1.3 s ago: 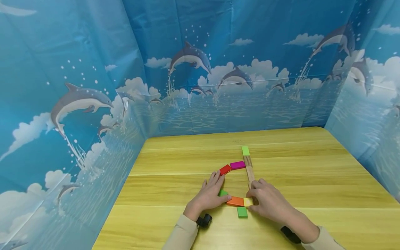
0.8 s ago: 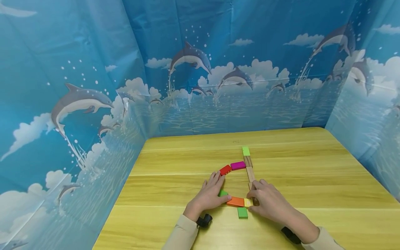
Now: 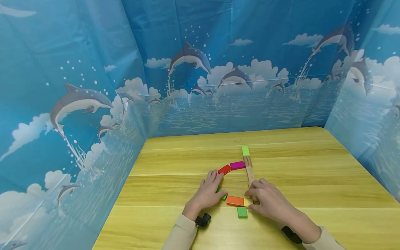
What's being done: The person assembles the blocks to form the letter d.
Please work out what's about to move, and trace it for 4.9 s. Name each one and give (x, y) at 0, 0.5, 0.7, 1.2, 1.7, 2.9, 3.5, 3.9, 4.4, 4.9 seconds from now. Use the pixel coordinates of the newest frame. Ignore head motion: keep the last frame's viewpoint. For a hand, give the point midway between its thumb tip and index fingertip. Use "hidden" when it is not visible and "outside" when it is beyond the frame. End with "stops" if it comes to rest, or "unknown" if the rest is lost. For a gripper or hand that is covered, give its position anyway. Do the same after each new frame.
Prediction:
green square block: (242, 212) (242, 212) (242, 212) (242, 213) (244, 215) (246, 207) (253, 200) (258, 202) stops
right hand: (255, 204) (250, 206) (248, 210) (247, 214) (249, 217) (251, 210) (258, 202) (263, 204) stops

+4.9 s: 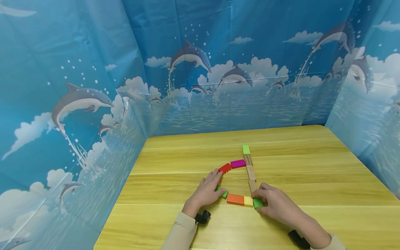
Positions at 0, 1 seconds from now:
right hand: (263, 204) (257, 176)

